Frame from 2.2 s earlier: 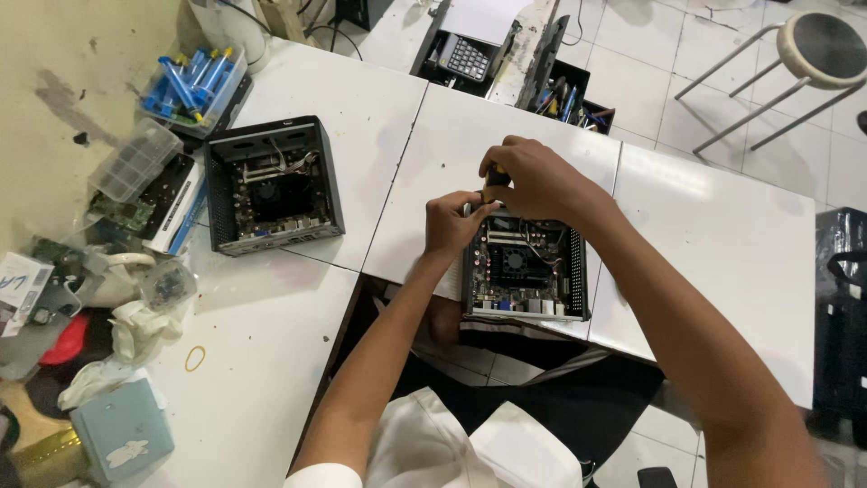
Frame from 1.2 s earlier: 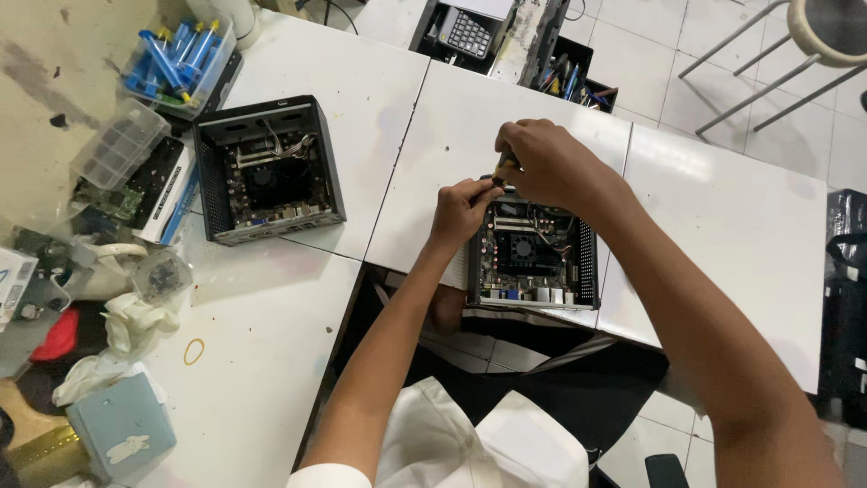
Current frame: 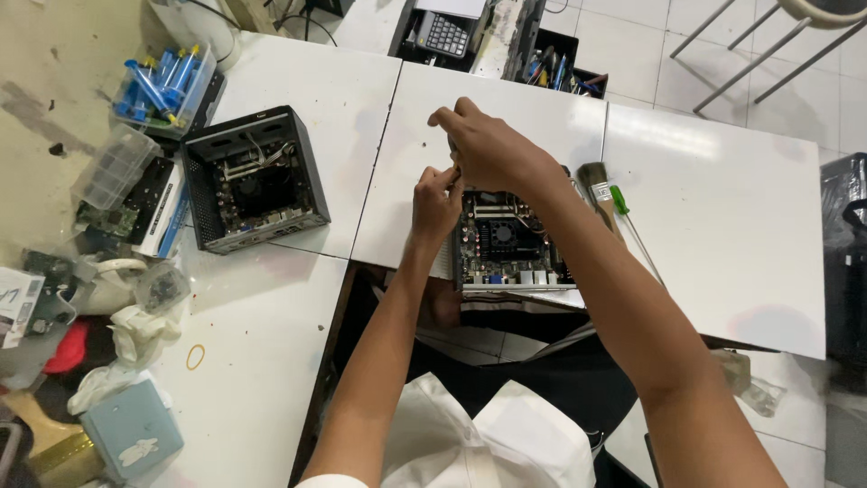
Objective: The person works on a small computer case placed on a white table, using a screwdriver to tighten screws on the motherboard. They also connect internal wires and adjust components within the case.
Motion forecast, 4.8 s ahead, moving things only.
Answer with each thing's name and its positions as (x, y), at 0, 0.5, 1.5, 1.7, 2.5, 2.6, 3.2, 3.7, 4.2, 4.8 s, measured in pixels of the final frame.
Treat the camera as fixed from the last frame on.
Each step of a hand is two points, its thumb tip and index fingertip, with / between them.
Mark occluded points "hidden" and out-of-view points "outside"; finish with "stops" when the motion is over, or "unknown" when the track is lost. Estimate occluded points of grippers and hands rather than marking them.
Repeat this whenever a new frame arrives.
yellow and black screwdriver: (457, 156) (471, 140) (468, 153) (465, 150) (475, 142) (471, 144) (463, 139) (474, 130) (468, 139) (467, 140)
right hand: (458, 156)/(445, 131) (465, 153)/(462, 131) (469, 147)/(468, 128) (473, 156)/(478, 136) (449, 141)/(453, 117) (466, 156)/(440, 133) (438, 141)/(453, 126) (454, 136)/(461, 119) (459, 150)/(465, 122) (457, 154)/(469, 123)

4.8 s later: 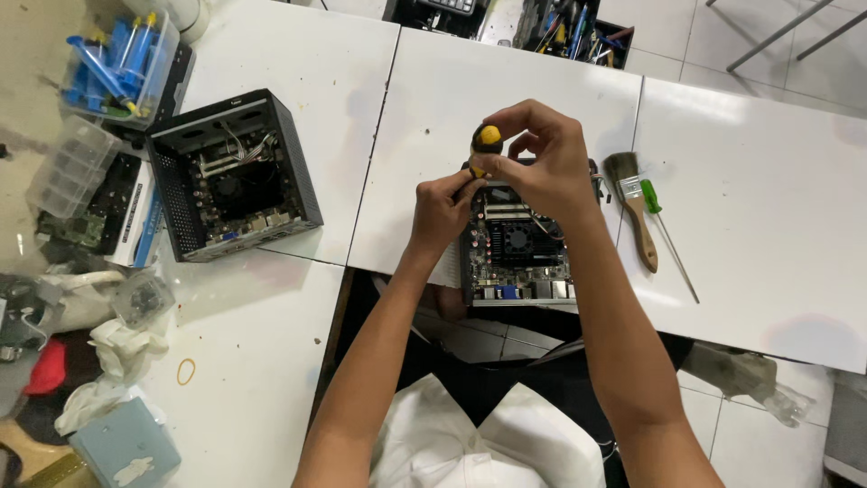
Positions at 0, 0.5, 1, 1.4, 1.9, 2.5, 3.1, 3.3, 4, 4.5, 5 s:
small black open computer case: (530, 237) (529, 236) (536, 237) (536, 237) (529, 246) (528, 250) (532, 258) (532, 260) (531, 261) (537, 272) (537, 272)
yellow and black screwdriver: (485, 149) (484, 149) (493, 145) (502, 150) (674, 126) (576, 178) (578, 154) stops
bundle of thin connector wires: (546, 224) (546, 224) (546, 224) (546, 224) (546, 224) (546, 224) (546, 224) (516, 239) (523, 238) (539, 232) (533, 215)
left hand: (482, 182)/(482, 182) (484, 178)/(482, 182) (481, 175)/(487, 178) (479, 182)/(486, 183) (456, 213)/(457, 185) (484, 212)/(473, 178) (479, 237)/(458, 202) (481, 238)/(460, 205) (497, 170)/(473, 166) (530, 179)/(534, 180) (516, 194)/(521, 201)
right hand: (472, 162)/(486, 123) (479, 157)/(480, 119) (474, 138)/(495, 126) (480, 142)/(510, 139) (721, 109)/(754, 99) (599, 206)/(621, 194) (561, 226)/(547, 206) (549, 228)/(538, 217) (571, 210)/(568, 206) (567, 219)/(559, 214) (530, 208)/(535, 191)

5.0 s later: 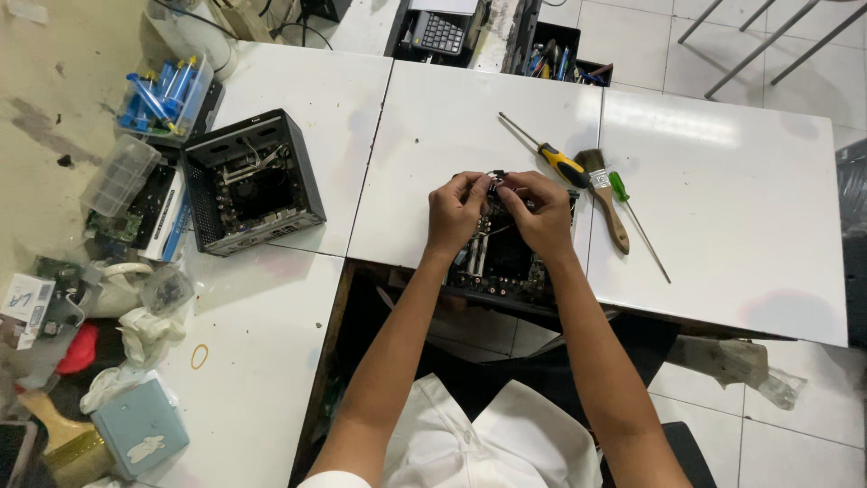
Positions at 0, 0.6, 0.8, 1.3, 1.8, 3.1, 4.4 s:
bundle of thin connector wires: (496, 186) (504, 191) (504, 195) (508, 192) (505, 192) (502, 189) (479, 194)
left hand: (486, 177)/(492, 185) (492, 185)/(501, 183) (495, 186)/(501, 183) (510, 197)/(506, 185) (504, 196)/(501, 188) (498, 188)/(495, 188) (476, 177)/(473, 177)
right hand: (499, 189)/(502, 174) (511, 187)/(510, 186) (505, 192)/(508, 190) (512, 191)/(508, 189) (504, 198)/(506, 185) (514, 194)/(510, 185) (522, 193)/(517, 184)

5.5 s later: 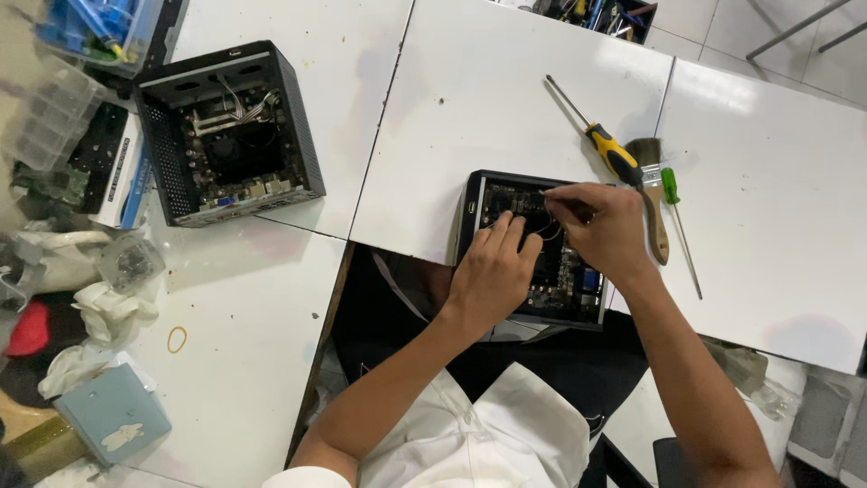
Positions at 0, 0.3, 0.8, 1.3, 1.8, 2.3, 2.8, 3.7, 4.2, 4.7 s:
small black open computer case: (535, 251) (537, 249) (535, 246) (535, 242) (535, 242) (535, 242) (534, 236) (535, 230) stops
bundle of thin connector wires: (546, 224) (531, 222) (525, 220) (544, 227) (550, 245) (537, 247) (527, 231) (520, 231) stops
left hand: (530, 250)/(531, 242) (531, 252)/(534, 239) (529, 251)/(537, 236) (539, 247)/(534, 243) (523, 229)/(532, 246) (514, 222)/(526, 250) (548, 290)/(549, 267) (548, 291)/(539, 285) stops
right hand: (550, 200)/(547, 187) (530, 189)/(528, 188) (523, 193)/(522, 186) (551, 205)/(542, 197) (558, 224)/(536, 221) (532, 237)/(533, 227) (512, 179)/(512, 183) (499, 180)/(497, 188) (499, 182)/(499, 190) (492, 182)/(496, 188)

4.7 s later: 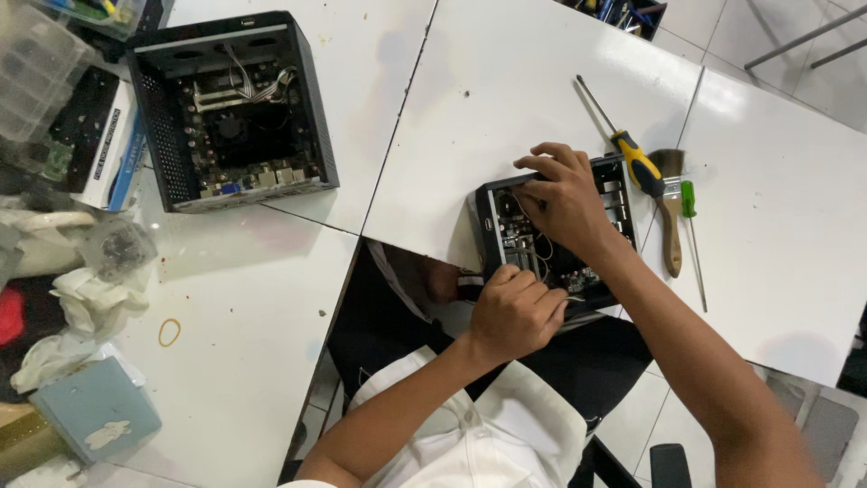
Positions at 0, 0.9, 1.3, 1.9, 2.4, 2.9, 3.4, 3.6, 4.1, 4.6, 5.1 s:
small black open computer case: (555, 240) (560, 255) (576, 266) stops
bundle of thin connector wires: (539, 239) (553, 225) (553, 223) (570, 237) (570, 241) (567, 242) (571, 239) (582, 246) (577, 239) stops
left hand: (568, 300)/(559, 296) (535, 245)/(545, 248) (534, 234)/(545, 239) (548, 234)/(556, 241) (554, 239)/(563, 242) (549, 236)/(564, 230) (523, 234)/(536, 223) (551, 265)/(561, 253) (570, 245)/(574, 238) (569, 254)/(576, 236) (554, 251)/(541, 218)
right hand: (515, 186)/(518, 193) (589, 201)/(585, 189) (575, 207)/(576, 192) (596, 224)/(599, 211) (582, 235)/(588, 222) (584, 234)/(587, 227) (604, 224)/(608, 218) (604, 225)/(606, 218) (585, 233)/(600, 213) (587, 243)/(575, 243) (622, 220)/(634, 213)

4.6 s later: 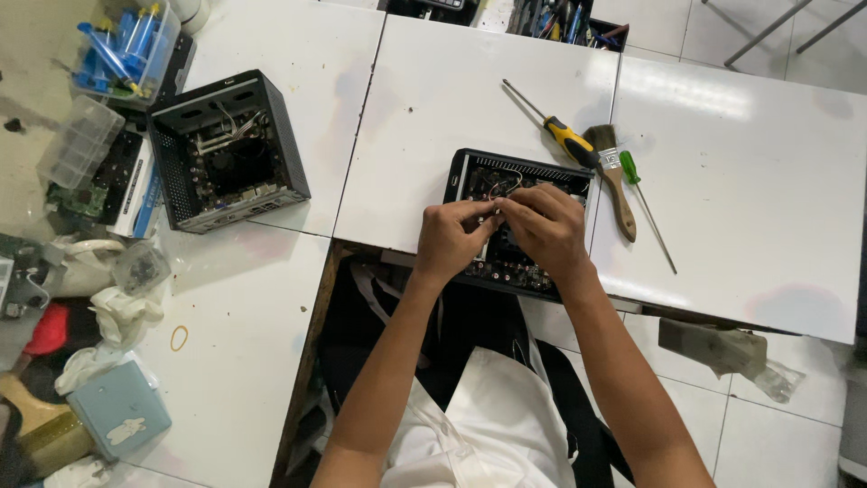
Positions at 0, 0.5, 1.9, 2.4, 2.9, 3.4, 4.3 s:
bundle of thin connector wires: (497, 194) (501, 194) (493, 184) (480, 176) (486, 183) (487, 198) (489, 193)
left hand: (501, 217)/(502, 199) (484, 215)/(467, 187) (484, 167)/(487, 158) (475, 156)/(476, 150) (462, 170)/(465, 168) (491, 230)/(488, 216) (489, 236)/(485, 206)
right hand: (506, 200)/(492, 199) (536, 176)/(544, 168) (488, 171)/(496, 142) (480, 156)/(476, 146) (490, 153)/(489, 147) (486, 169)/(480, 170) (484, 172)/(486, 178)

